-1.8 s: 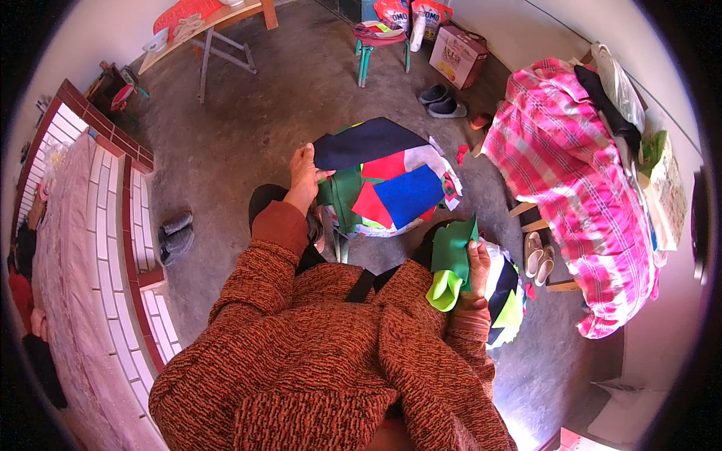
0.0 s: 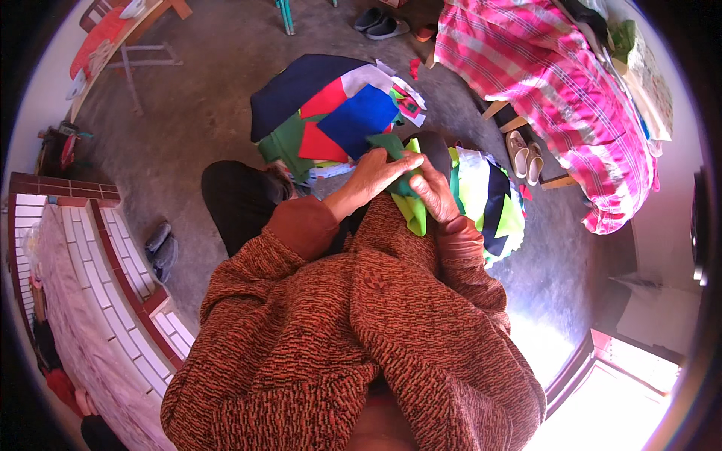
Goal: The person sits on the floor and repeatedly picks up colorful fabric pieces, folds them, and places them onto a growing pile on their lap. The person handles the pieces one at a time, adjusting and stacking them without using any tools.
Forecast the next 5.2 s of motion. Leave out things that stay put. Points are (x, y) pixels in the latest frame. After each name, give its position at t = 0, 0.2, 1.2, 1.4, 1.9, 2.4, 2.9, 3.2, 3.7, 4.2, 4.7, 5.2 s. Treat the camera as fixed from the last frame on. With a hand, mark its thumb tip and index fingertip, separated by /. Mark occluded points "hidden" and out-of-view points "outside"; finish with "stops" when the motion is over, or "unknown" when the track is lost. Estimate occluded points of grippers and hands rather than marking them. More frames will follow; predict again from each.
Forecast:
green fabric piece: (390, 156) (386, 168) (360, 85) (362, 88) (350, 86) stops
large neon yellow fabric piece: (413, 205) (410, 187) (427, 170) (426, 169) (423, 169) (418, 178) (383, 180) (335, 158) (300, 131) (295, 130) (299, 130) (294, 136)
left hand: (413, 157)/(408, 163) (383, 144)/(372, 167) (348, 88)/(342, 77) (347, 90)/(331, 74) (342, 119)/(335, 99) (391, 164)/(402, 159) (342, 140)/(380, 141) (303, 155)/(306, 122) (266, 125)/(261, 94) (265, 139)/(246, 119) (270, 148)/(256, 130) (332, 121)/(324, 92)
right hand: (412, 180)/(405, 154) (395, 199)/(403, 153) (441, 166)/(447, 155) (441, 166)/(447, 155) (439, 162)/(444, 145) (432, 175)/(441, 135) (417, 187)/(417, 122) (394, 175)/(384, 126) (357, 138)/(348, 118) (354, 161)/(363, 143) (349, 162)/(359, 154) (345, 168)/(354, 158)

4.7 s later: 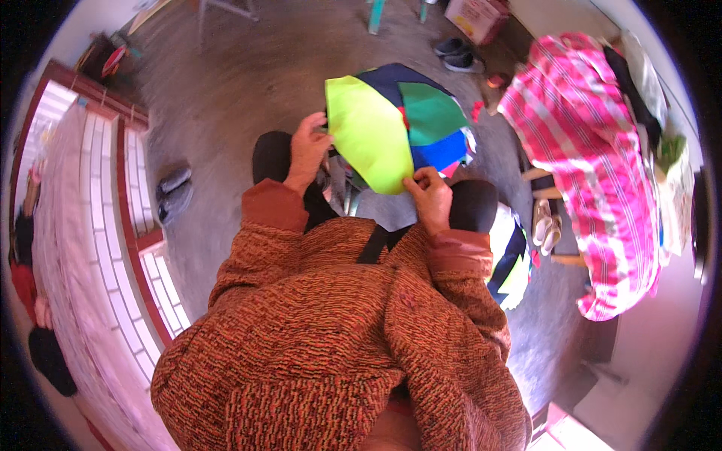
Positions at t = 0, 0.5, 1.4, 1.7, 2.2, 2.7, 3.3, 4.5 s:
neon yellow fabric triangle: (516, 277) (516, 277) (516, 277) (516, 277) (516, 277) (515, 274) (515, 278) (573, 249)
long navy fabric strip: (510, 253) (510, 253) (510, 253) (510, 253) (510, 253) (514, 252) (514, 252) (576, 276)
left hand: (331, 139)/(323, 116) (402, 136)/(404, 106) (387, 137)/(392, 112) (385, 135)/(389, 110) (387, 135)/(389, 111) (388, 137)/(388, 112) (390, 138)/(394, 114) (399, 137)/(398, 105)
right hand: (404, 180)/(414, 176) (400, 185)/(410, 178) (483, 295)/(478, 293) (482, 295)/(467, 291) (472, 287)/(476, 292) (491, 290)/(481, 300) (495, 292)/(495, 294) (578, 275)/(582, 271)

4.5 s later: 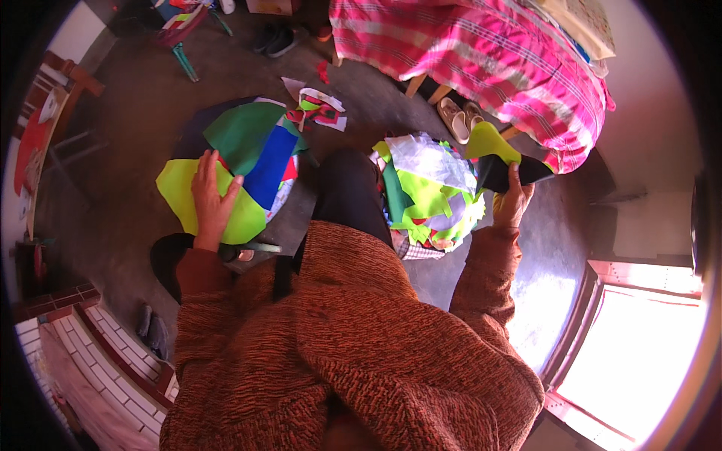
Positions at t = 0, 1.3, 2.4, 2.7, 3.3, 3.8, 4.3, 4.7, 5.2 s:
neon yellow fabric triangle: (490, 142) (298, 188) (127, 185) (182, 153) (182, 163) (174, 178) stops
long navy fabric strip: (508, 173) (361, 201) (346, 189) (348, 188) (348, 186) (348, 189) (350, 187) (323, 196) (317, 196)
wide neon yellow fabric piece: hidden hidden (348, 237) (347, 237) (346, 236) (345, 238) (341, 238) (346, 190) (337, 195)
left hand: (238, 176)/(216, 151) (322, 199)/(323, 183) (180, 160)/(174, 132) (194, 157)/(190, 148) (189, 170)/(176, 160) (239, 167)/(226, 147) (279, 180)/(261, 153) (343, 229)/(318, 178) (300, 209)/(316, 184)
right hand: (514, 164)/(518, 156) (356, 197)/(347, 176) (375, 181)/(356, 170) (374, 181)/(359, 169) (373, 179)/(361, 168) (372, 180)/(359, 165) (359, 184)/(352, 168) (347, 209)/(323, 183) (330, 215)/(325, 186)

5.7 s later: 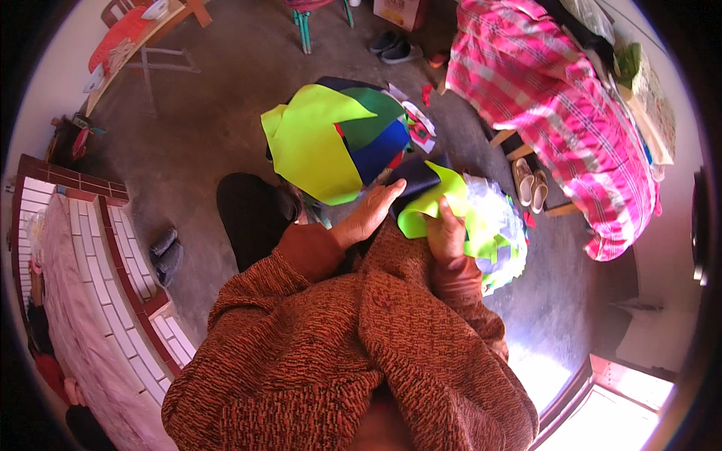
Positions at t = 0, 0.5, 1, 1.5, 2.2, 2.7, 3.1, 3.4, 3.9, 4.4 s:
long navy fabric strip: (415, 177) (419, 118) (358, 93) (369, 121) stops
wide neon yellow fabric piece: (434, 197) (452, 208) (444, 208) (442, 206) (444, 197) (429, 170) (378, 142) (342, 153) (336, 151) (345, 158)
left hand: (384, 202)/(403, 181) (393, 83)/(411, 90) (313, 59)/(326, 63) (285, 59)/(266, 62) (380, 169)/(394, 171) (384, 171)/(406, 164) (320, 117)/(323, 98) (300, 119)/(299, 105) (295, 110)/(295, 90) (354, 149)/(357, 123)
right hand: (444, 199)/(443, 184) (474, 222)/(460, 203) (458, 215)/(453, 197) (453, 214)/(452, 196) (463, 206)/(455, 185) (489, 184)/(460, 152) (464, 157)/(455, 139) (393, 170)/(386, 173) (387, 177)/(384, 185) (389, 175)/(399, 168)

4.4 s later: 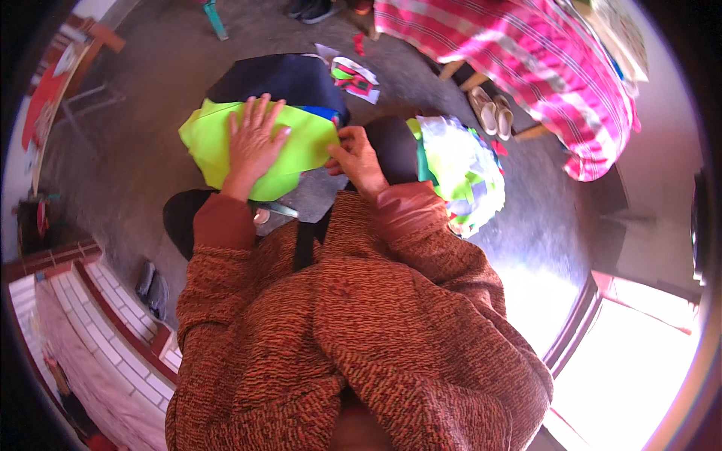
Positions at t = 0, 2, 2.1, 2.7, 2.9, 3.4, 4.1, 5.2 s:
dark green fabric piece: (423, 160) (433, 178) (435, 181) (426, 191) (424, 191) (441, 209) (438, 216) (373, 153)
notched neon yellow fabric piece: hidden (433, 191) (433, 191) (433, 191) (433, 191) (432, 182) (445, 190) (372, 105)
gray fabric piece: hidden (481, 183) (481, 183) (481, 183) (481, 183) (481, 183) (471, 185) (393, 79)
left hand: (285, 129)/(281, 100) (269, 138)/(263, 111) (269, 138)/(263, 111) (272, 134)/(266, 109) (270, 136)/(266, 109) (269, 135)/(264, 109) (270, 134)/(266, 108) (287, 130)/(278, 102)
right hand: (329, 147)/(340, 135) (446, 180)/(451, 179) (452, 182)/(457, 182) (440, 193)/(450, 193) (429, 197)/(437, 193) (449, 208)/(454, 201) (445, 213)/(455, 211) (390, 115)/(383, 101)

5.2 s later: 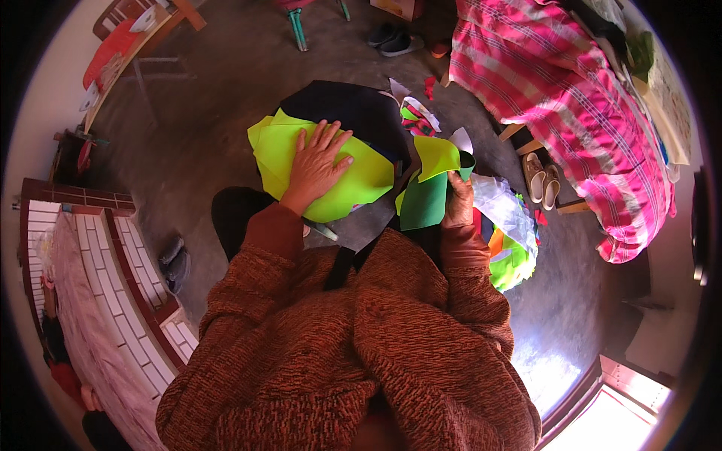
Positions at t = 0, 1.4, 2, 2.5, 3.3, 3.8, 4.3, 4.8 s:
notched neon yellow fabric piece: (434, 157) (398, 198) (388, 198) (339, 185) (320, 173) (317, 167) (286, 145) (267, 120)
gray fabric piece: (460, 142) (415, 172) (403, 172) (399, 165) (391, 168) (386, 170) stops
left hand: (351, 159)/(349, 131) (395, 179)/(397, 191) (386, 181)/(396, 178) (311, 148)/(323, 151) (284, 163)/(279, 152) (272, 148)/(266, 144) (255, 124)/(249, 122) (256, 88)/(255, 82)
right hand: (449, 170)/(445, 155) (435, 174)/(427, 169) (434, 168)/(427, 162) (445, 160)/(434, 157) stops

